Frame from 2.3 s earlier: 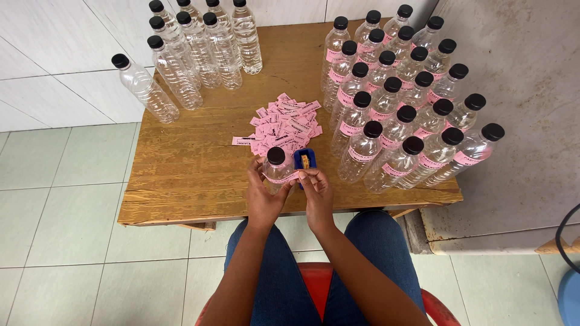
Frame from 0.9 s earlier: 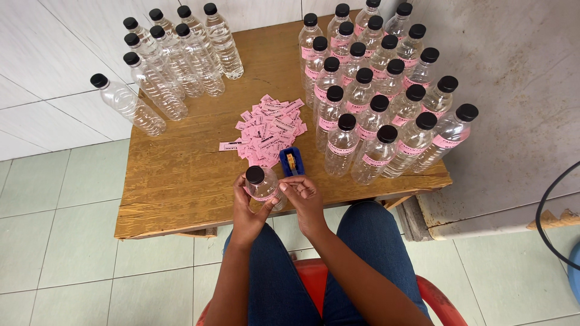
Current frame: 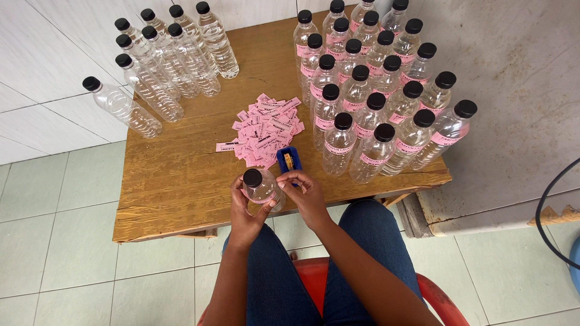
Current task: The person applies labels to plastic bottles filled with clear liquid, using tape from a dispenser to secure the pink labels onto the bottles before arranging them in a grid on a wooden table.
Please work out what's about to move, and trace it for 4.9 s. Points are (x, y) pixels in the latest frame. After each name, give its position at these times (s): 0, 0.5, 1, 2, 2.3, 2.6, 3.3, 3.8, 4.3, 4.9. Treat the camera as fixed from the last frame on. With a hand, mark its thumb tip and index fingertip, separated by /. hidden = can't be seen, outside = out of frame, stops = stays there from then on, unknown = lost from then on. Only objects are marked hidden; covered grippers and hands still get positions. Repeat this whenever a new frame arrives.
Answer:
clear bottle with black cap and pink label: (263, 190) (262, 189) (261, 189) (264, 184) (263, 183) (263, 185) (284, 203) (324, 206) (283, 150) outside
left hand: (277, 203)/(246, 176) (277, 202)/(246, 176) (275, 202)/(245, 177) (254, 193)/(246, 176) (253, 194)/(246, 176) (251, 196)/(246, 177) (298, 222)/(281, 202) (330, 232)/(288, 183) (264, 154)/(257, 133) outside
right hand: (278, 182)/(278, 178) (276, 177)/(276, 172) (276, 177)/(275, 171) (261, 194)/(269, 163) (267, 191)/(270, 165) (278, 183)/(270, 165) (284, 210)/(284, 179) (323, 223)/(333, 175) (318, 225)/(321, 190) (311, 243)/(303, 237)

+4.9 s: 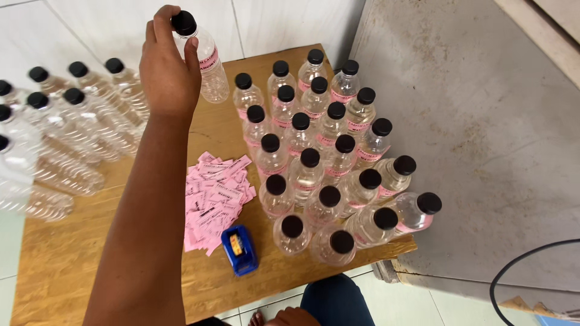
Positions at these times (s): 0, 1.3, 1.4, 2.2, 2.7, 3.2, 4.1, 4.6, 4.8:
clear bottle with black cap and pink label: (204, 62) (249, 74) (249, 73) stops
left hand: (187, 42)/(177, 14) (241, 68)/(233, 61) (240, 68)/(227, 67) (284, 105)/(298, 78) (283, 97)/(297, 91) (282, 95)/(291, 87) (304, 112)/(306, 94) (304, 124)/(299, 110) (319, 120)/(311, 96)
right hand: outside/(265, 324) outside outside outside (359, 113)/(352, 104) (311, 90)/(312, 83) (366, 84)/(369, 78) (361, 100)/(364, 90) (361, 99)/(364, 90)

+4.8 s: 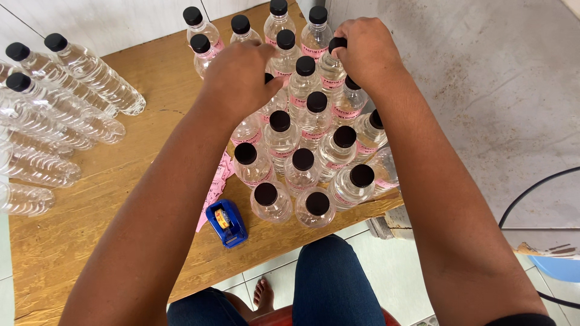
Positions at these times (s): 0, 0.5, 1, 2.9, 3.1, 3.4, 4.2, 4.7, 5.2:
clear bottle with black cap and pink label: (383, 170) (383, 170) (383, 170) (383, 170) (383, 170) (383, 170) (393, 185) (413, 218) (413, 218)
left hand: (287, 80)/(276, 53) (308, 76)/(307, 58) (303, 77)/(307, 61) unknown
right hand: (335, 52)/(337, 41) (336, 55)/(337, 42) (333, 57)/(335, 40) (377, 88)/(389, 40) (368, 90)/(376, 50) (374, 93)/(382, 53) (413, 164)/(396, 151) (412, 171)/(425, 128) (323, 226)/(307, 199)

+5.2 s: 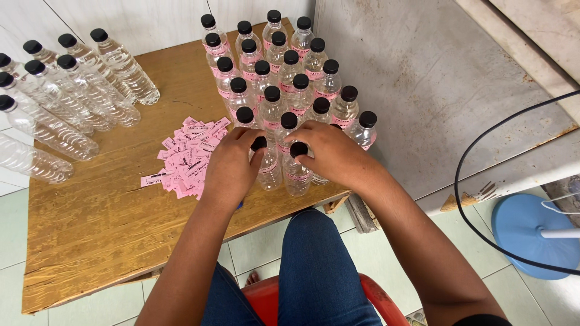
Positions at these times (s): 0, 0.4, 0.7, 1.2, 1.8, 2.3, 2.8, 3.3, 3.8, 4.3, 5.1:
clear bottle with black cap and pink label: (361, 139) (361, 139) (361, 139) (361, 139) (361, 139) (361, 139) (358, 146) (359, 147) (358, 148) (348, 159) (348, 159)
left hand: (262, 152)/(262, 134) (267, 150)/(267, 130) (270, 153)/(269, 130) (271, 180)/(271, 159) (276, 217)/(279, 205) (269, 211)/(273, 199) (264, 209)/(264, 199) (261, 211)/(262, 203) (257, 194)/(253, 184) (297, 127)/(305, 108) (290, 125)/(297, 117)
right hand: (299, 161)/(287, 141) (293, 166)/(284, 148) (297, 163)/(287, 146) (323, 129)/(321, 118) (330, 141)/(329, 131) (342, 117)/(344, 107) (365, 119)/(364, 109) (365, 122)/(364, 112) (361, 121)/(363, 110) (327, 110)/(325, 95) (324, 112)/(319, 101)

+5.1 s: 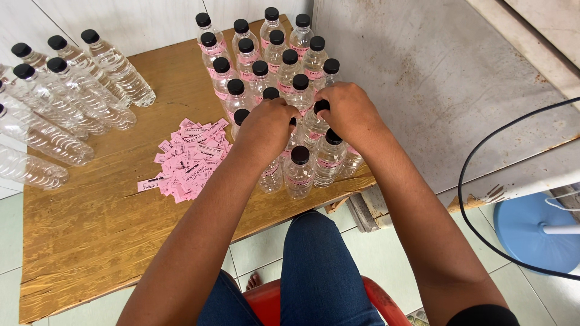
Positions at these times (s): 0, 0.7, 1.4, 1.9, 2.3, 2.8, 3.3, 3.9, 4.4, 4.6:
clear bottle with black cap and pink label: (270, 175) (270, 175) (267, 170) (267, 170) (264, 168) stops
left hand: (289, 127)/(296, 118) (291, 120)/(290, 105) (267, 150)/(268, 138) (268, 151)/(268, 139) (240, 120)/(239, 99) (242, 124)/(245, 107) (246, 125)/(243, 98) (278, 202)/(243, 170) (281, 190)/(244, 166) (277, 188)/(245, 166)
right hand: (324, 114)/(319, 102) (322, 114)/(316, 103) (329, 140)/(324, 126) (328, 146)/(323, 125) (331, 133)/(333, 111) (337, 150)/(338, 127) (348, 160)/(353, 131) (351, 167)/(361, 128) stops

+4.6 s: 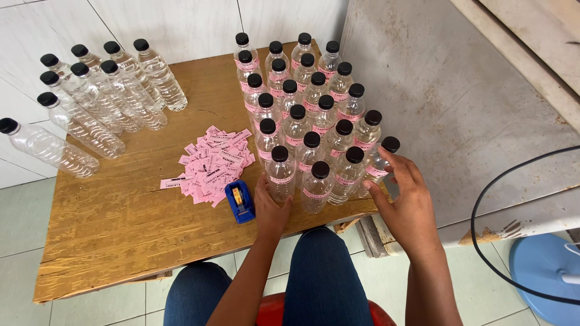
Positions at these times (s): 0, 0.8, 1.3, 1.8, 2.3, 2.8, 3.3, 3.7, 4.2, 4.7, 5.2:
left hand: (292, 200)/(264, 175) (292, 226)/(281, 209) (213, 193)/(194, 182) (215, 202)/(199, 191) (214, 201)/(199, 191) (221, 131)/(210, 112) (268, 107)/(276, 100) (269, 104)/(271, 94) (267, 104)/(269, 78) (281, 165)/(276, 137) (282, 165)/(284, 144)
right hand: (367, 184)/(381, 150) (360, 185)/(365, 158) (365, 91)/(366, 70) (355, 94)/(353, 84) (354, 99)/(354, 89) (319, 81)/(321, 72) (295, 118)/(292, 107) (294, 118)/(290, 107) (303, 119)/(297, 102) (307, 150)/(304, 137) (308, 154)/(304, 141)

